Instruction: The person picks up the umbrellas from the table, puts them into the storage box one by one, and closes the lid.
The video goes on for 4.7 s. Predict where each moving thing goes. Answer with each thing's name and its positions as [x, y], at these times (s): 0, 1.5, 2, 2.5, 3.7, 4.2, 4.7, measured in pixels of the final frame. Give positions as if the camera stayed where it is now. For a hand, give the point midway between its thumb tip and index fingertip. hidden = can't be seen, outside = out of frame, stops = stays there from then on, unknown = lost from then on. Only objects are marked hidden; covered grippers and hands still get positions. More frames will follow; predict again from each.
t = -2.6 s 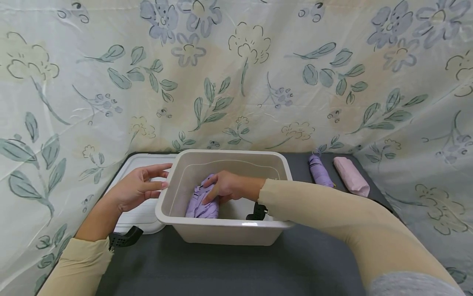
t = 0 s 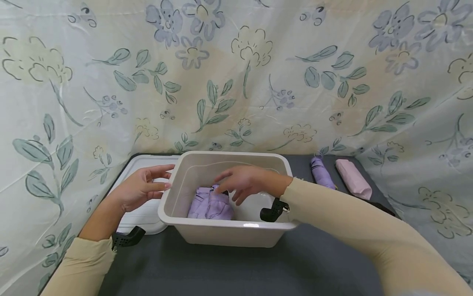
right hand: [215, 188] [270, 159] [292, 162] [306, 169] [341, 189] [361, 196] [381, 203]

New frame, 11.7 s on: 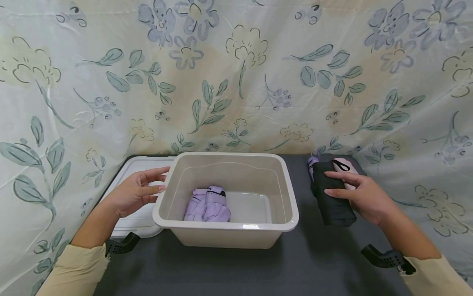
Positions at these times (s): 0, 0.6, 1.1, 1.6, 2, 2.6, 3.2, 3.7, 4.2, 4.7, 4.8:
black folded umbrella: [333, 194] [328, 185] [318, 177] [302, 176] [284, 176] [263, 178] [251, 179] [245, 184] [239, 190] [232, 195] [231, 196]
right hand: [327, 181] [323, 171] [314, 164] [298, 163] [282, 164] [262, 167] [247, 168] [238, 173] [233, 180] [226, 186] [225, 187]

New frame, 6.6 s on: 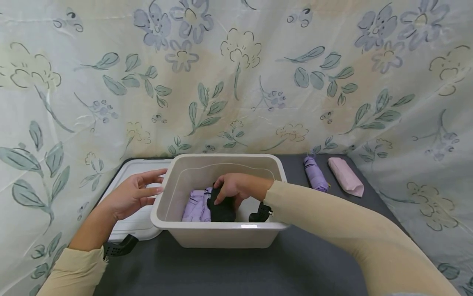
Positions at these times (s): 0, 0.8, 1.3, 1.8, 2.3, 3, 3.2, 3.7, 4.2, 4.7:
right hand: [215, 197] [221, 190] [232, 177] [249, 166] [270, 161] [319, 161] [333, 161] [351, 154] [351, 158] [348, 164]

